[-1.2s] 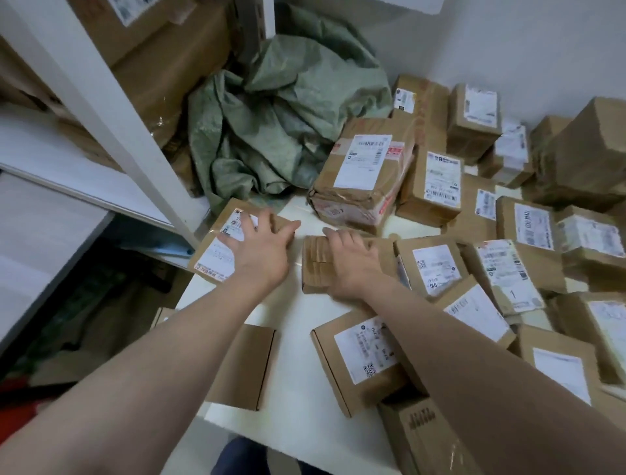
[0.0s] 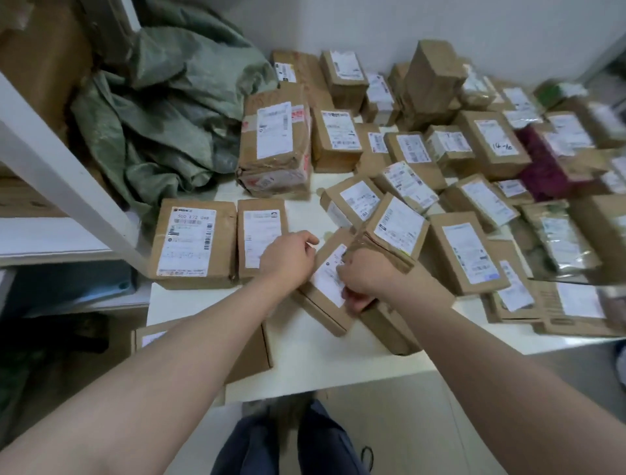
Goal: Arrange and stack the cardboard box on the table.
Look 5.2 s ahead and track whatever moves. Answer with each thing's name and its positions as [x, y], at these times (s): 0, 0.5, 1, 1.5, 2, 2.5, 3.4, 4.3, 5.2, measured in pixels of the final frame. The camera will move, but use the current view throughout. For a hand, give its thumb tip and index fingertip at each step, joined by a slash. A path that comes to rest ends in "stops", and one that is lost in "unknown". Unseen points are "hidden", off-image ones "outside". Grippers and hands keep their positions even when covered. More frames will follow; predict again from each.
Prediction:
flat cardboard box with S label: [331, 281] [333, 309] [311, 317] [307, 333] stops
taped cardboard box with yellow-marked label: [394, 232] [394, 232] [394, 232] [356, 224] [331, 226] [324, 246] [316, 243] stops
small square cardboard box: [354, 202] [354, 202] [354, 202] [354, 202] [354, 202] [360, 211] [366, 222] stops
large cardboard box with red-printed tape: [275, 139] [275, 139] [275, 139] [275, 139] [275, 139] [275, 139] [278, 136] [290, 163] [287, 164]
left hand: [309, 244]/[316, 237] [315, 295]/[298, 288] [311, 322]/[280, 298] [335, 199]/[312, 196] [326, 192]/[312, 183] [319, 210]/[313, 207] [310, 144]/[247, 128] [327, 177]/[271, 150] [375, 241]/[366, 200]
right hand: [345, 269]/[346, 284] [355, 332]/[360, 337] [358, 329]/[353, 333] [378, 210]/[394, 201] [345, 240]/[350, 247] [369, 203]/[372, 200] [351, 168]/[349, 158] [319, 161]/[321, 168] [391, 203]/[413, 185]

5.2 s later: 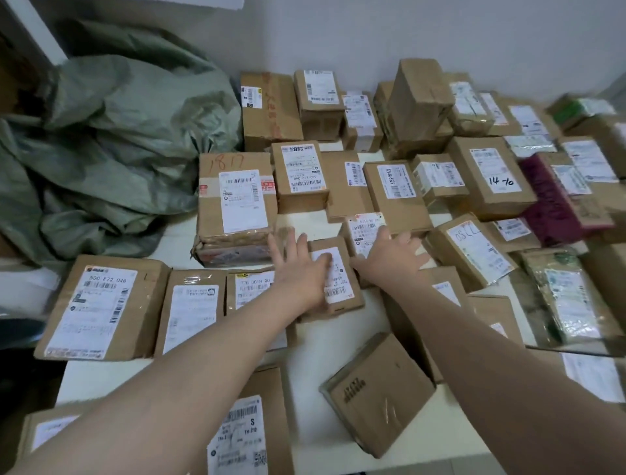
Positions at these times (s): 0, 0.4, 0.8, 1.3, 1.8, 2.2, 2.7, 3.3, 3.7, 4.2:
flat cardboard box with S label: [245, 431] [245, 431] [245, 431] [245, 431] [245, 431] [247, 432] [321, 397] stops
tall cardboard box with long label: [435, 299] [430, 313] [432, 308] [442, 310] stops
cardboard box with blue-edged label: [379, 393] [379, 393] [378, 389] [425, 403] [401, 387] [369, 397] [398, 390] [398, 394] [398, 394] [406, 389]
long flat box labeled 12V4A-5525: [59, 429] [59, 429] [59, 429] [59, 429] [59, 429] [59, 429] [59, 429] [115, 421] [190, 401] [183, 404]
left hand: [331, 304]/[327, 250] [327, 298]/[340, 252] [412, 380]/[377, 307] [412, 401]/[428, 403] [325, 391]/[303, 372] [299, 433]/[216, 411] [322, 388]/[272, 364] [181, 443]/[111, 411] [245, 434]/[192, 387] [259, 382]/[216, 345]
right hand: [355, 256]/[384, 233] [409, 313]/[446, 274] [418, 297]/[446, 274] [477, 351]/[459, 371] [397, 384]/[437, 329] [364, 397]/[400, 349] [383, 390]/[389, 344] [212, 432]/[208, 400] [245, 397]/[237, 379] [367, 386]/[354, 371]

